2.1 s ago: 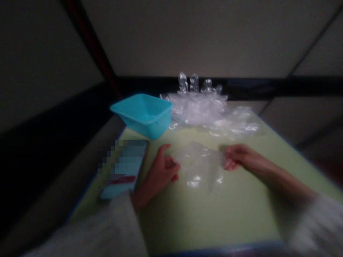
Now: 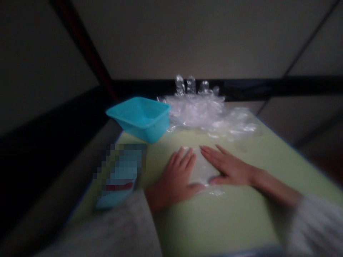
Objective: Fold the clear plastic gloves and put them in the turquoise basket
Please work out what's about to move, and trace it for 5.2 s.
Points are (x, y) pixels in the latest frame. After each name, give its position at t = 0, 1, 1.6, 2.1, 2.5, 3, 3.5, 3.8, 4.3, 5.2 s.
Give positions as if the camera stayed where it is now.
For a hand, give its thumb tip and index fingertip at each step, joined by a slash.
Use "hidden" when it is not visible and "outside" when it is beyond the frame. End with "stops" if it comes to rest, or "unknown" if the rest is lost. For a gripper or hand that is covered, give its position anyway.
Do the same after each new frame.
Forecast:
clear plastic glove: (200, 170) (197, 173) (195, 173) (195, 174) (194, 173) (193, 170) (192, 171) (192, 171) (190, 162) (192, 173)
left hand: (204, 188)/(196, 157) (175, 165)/(176, 154) (173, 166)/(176, 156) (174, 166)/(177, 159) (174, 166)/(177, 157) (171, 164)/(173, 157) (169, 162)/(171, 155) (170, 162)/(172, 156) (169, 161)/(172, 154) (167, 161)/(171, 154)

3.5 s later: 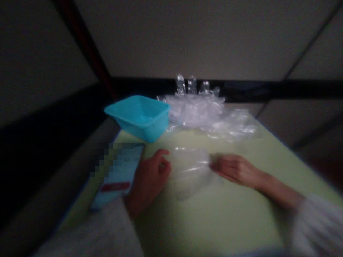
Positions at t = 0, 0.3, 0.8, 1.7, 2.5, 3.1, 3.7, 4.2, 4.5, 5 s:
clear plastic glove: (191, 172) (191, 172) (190, 163) (191, 174) (191, 173) (190, 167) (189, 167) (190, 160) stops
right hand: (219, 175)/(212, 173) (218, 174)/(212, 173) (218, 168)/(215, 169) (221, 173)/(210, 170) (222, 177)/(210, 174) (219, 174)/(210, 171) (220, 173)/(210, 171) (209, 161)/(213, 165) (208, 158)/(208, 156) (210, 156)/(208, 149)

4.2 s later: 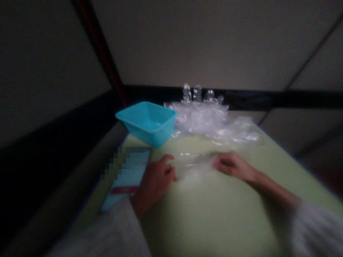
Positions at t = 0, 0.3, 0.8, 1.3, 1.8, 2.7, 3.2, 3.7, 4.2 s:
left hand: (172, 169)/(177, 160) (172, 169)/(177, 160) (171, 167)/(174, 158) (177, 175)/(180, 163) (183, 177)/(186, 165) (201, 217)/(209, 180) (202, 218)/(210, 181) (187, 186)/(189, 164) (182, 173)/(177, 155)
right hand: (214, 166)/(218, 171) (213, 163)/(213, 162) (215, 162)/(213, 155) (214, 166)/(215, 162) (221, 179)/(216, 179) (217, 181)/(211, 179) (217, 188)/(207, 173) (217, 186)/(208, 173) (218, 184)/(208, 172)

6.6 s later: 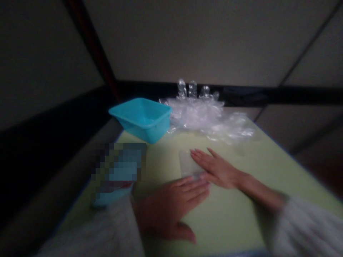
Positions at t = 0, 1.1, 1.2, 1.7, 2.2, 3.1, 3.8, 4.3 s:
clear plastic glove: (192, 166) (193, 174) (193, 173) (194, 174) (194, 175) (194, 174) stops
left hand: (201, 249)/(213, 197) (186, 176)/(186, 158) (185, 174)/(185, 156) (189, 195)/(193, 173) (190, 198)/(192, 172) (190, 199)/(191, 172) (190, 193)/(191, 184) (187, 186)/(190, 187)
right hand: (200, 179)/(191, 157) (204, 213)/(200, 201) (205, 210)/(202, 201) (212, 194)/(213, 196) (215, 195)/(215, 200) (212, 197)/(208, 197) (214, 186)/(206, 185) (211, 188)/(201, 182)

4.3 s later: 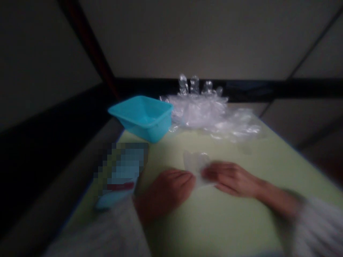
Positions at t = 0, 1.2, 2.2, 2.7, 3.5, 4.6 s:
clear plastic glove: (197, 169) (196, 162) (192, 165) (195, 166) (195, 167) (193, 164)
left hand: (191, 185)/(193, 186) (189, 169)/(188, 170) (185, 169)/(182, 154) (199, 186)/(199, 160) unknown
right hand: (216, 187)/(205, 180) (213, 154)/(212, 152) unknown

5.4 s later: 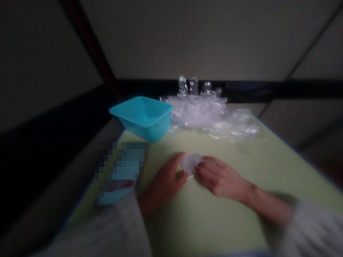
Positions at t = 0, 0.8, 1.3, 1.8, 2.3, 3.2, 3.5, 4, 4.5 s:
clear plastic glove: (191, 164) (194, 165) (194, 164) (198, 170) stops
left hand: (183, 173)/(186, 155) (187, 180)/(193, 169) (187, 172)/(194, 172) (189, 170)/(191, 180) (187, 165)/(186, 165) (191, 173)/(192, 164) (190, 174)/(191, 160) (187, 164)/(183, 149) (146, 135)/(146, 134)
right hand: (199, 178)/(200, 180) (200, 175)/(202, 178) (200, 177)/(199, 175) (206, 161)/(211, 168) (202, 168)/(198, 163) (202, 169)/(198, 163) (202, 170)/(198, 160) stops

